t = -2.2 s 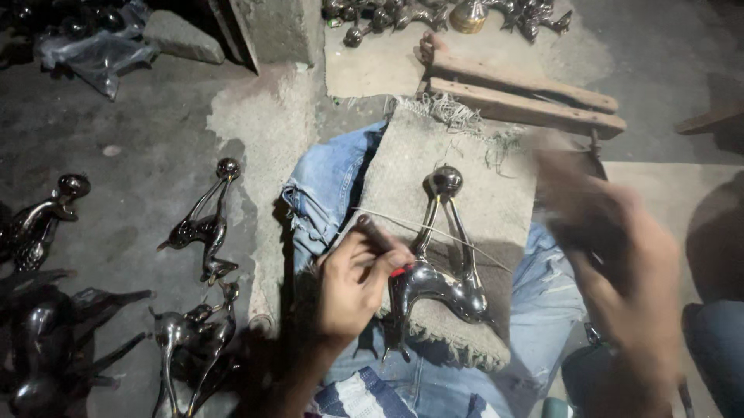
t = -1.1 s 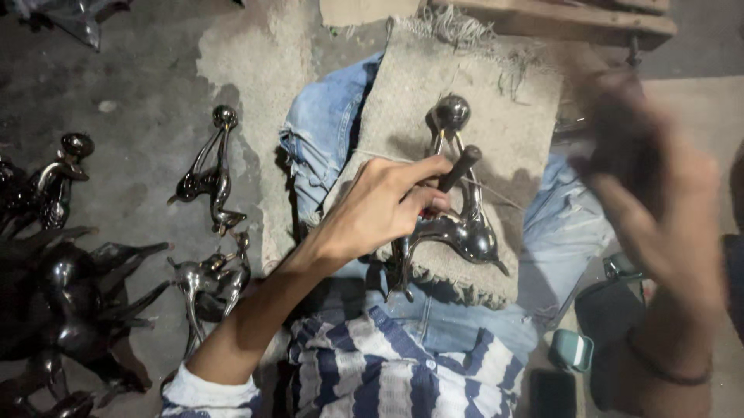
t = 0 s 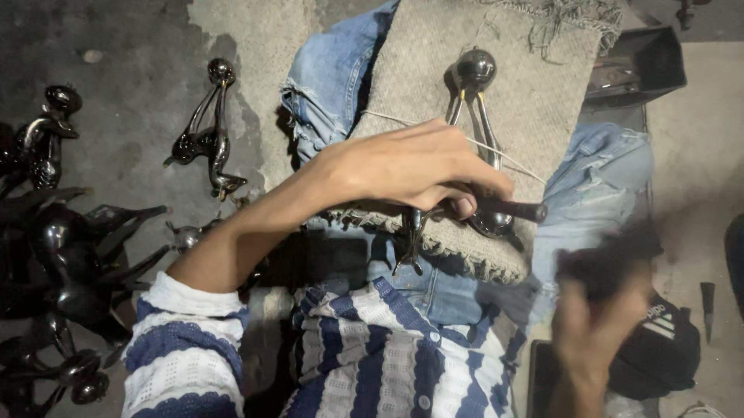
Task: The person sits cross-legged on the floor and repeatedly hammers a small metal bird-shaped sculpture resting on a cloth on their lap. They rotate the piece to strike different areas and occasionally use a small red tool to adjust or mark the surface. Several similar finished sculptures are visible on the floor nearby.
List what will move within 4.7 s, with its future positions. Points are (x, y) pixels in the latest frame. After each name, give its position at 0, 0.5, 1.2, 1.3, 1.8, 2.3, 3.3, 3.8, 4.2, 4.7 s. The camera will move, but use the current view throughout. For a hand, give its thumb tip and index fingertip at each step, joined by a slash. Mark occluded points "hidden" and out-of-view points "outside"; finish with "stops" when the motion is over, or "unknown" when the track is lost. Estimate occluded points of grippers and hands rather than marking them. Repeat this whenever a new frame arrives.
dark metal chisel with red tip: (505, 208) (428, 137) (419, 149) (420, 142) (442, 128) (469, 124) (514, 150) (527, 185) (518, 205) (514, 213)
flat wooden mallet stick: (645, 244) (669, 218) (468, 95) (409, 21) (614, 12) (525, 66) (669, 121) (603, 212) (619, 246) (580, 242)
left hand: (463, 198)/(502, 200) (447, 161)/(452, 144) (445, 158)/(428, 155) (442, 161)/(425, 155) (446, 149)/(446, 130) (454, 148)/(469, 108) (485, 166)/(516, 134) (487, 184)/(537, 176) (487, 209)/(530, 208) (480, 199)/(514, 205)
right hand: (563, 259)/(607, 235) (573, 248)/(609, 225) (549, 82)/(525, 39) (532, 72)/(500, 33) (560, 41)/outside (592, 115)/(573, 38) (590, 217)/(662, 137) (557, 273)/(690, 233) (543, 283)/(660, 277) (530, 285)/(608, 251)

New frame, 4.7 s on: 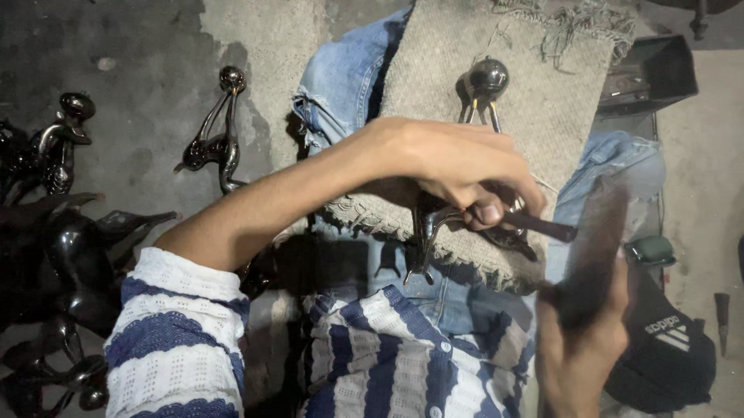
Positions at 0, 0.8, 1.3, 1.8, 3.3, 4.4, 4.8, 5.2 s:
dark metal chisel with red tip: (529, 223) (529, 170) (509, 143) (466, 133) (475, 149) (532, 191) (535, 218) (528, 226)
flat wooden mallet stick: (595, 253) (618, 175) (614, 94) (666, 104) (563, 52) (630, 205) (617, 255) (589, 273)
left hand: (494, 209)/(528, 215) (501, 174)/(540, 158) (482, 161)/(510, 131) (471, 161)/(479, 141) (458, 170)/(470, 150) (491, 200)/(534, 181) (498, 215)/(538, 212) (497, 208)/(535, 212)
right hand: (543, 296)/(625, 262) (605, 226)/(653, 166) (604, 158)/(630, 94) (606, 187)/(648, 136) (582, 121)/(556, 42) (596, 252)/(641, 196) (568, 281)/(656, 252) (546, 296)/(625, 272)

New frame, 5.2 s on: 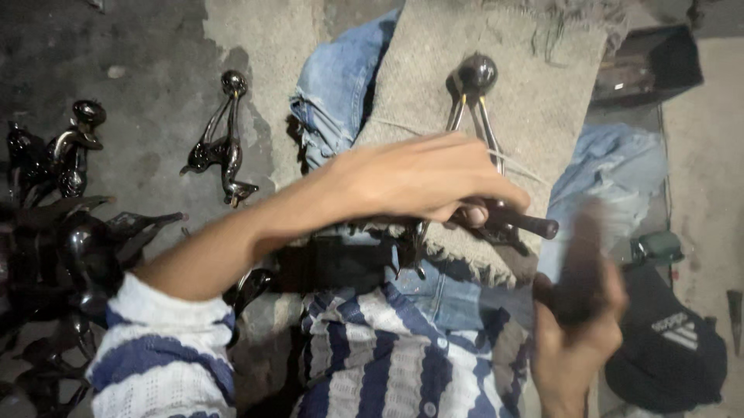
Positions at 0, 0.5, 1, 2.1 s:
dark metal chisel with red tip: (514, 219) (461, 144) (458, 149) (506, 144)
flat wooden mallet stick: (581, 267) (685, 186) (622, 73) (673, 150)
left hand: (483, 202)/(522, 206) (440, 163)/(455, 149) (438, 163)/(450, 147) (489, 173)/(519, 142)
right hand: (539, 290)/(616, 265) (590, 212)/(657, 176) (574, 133)/(554, 48) (579, 196)/(612, 190)

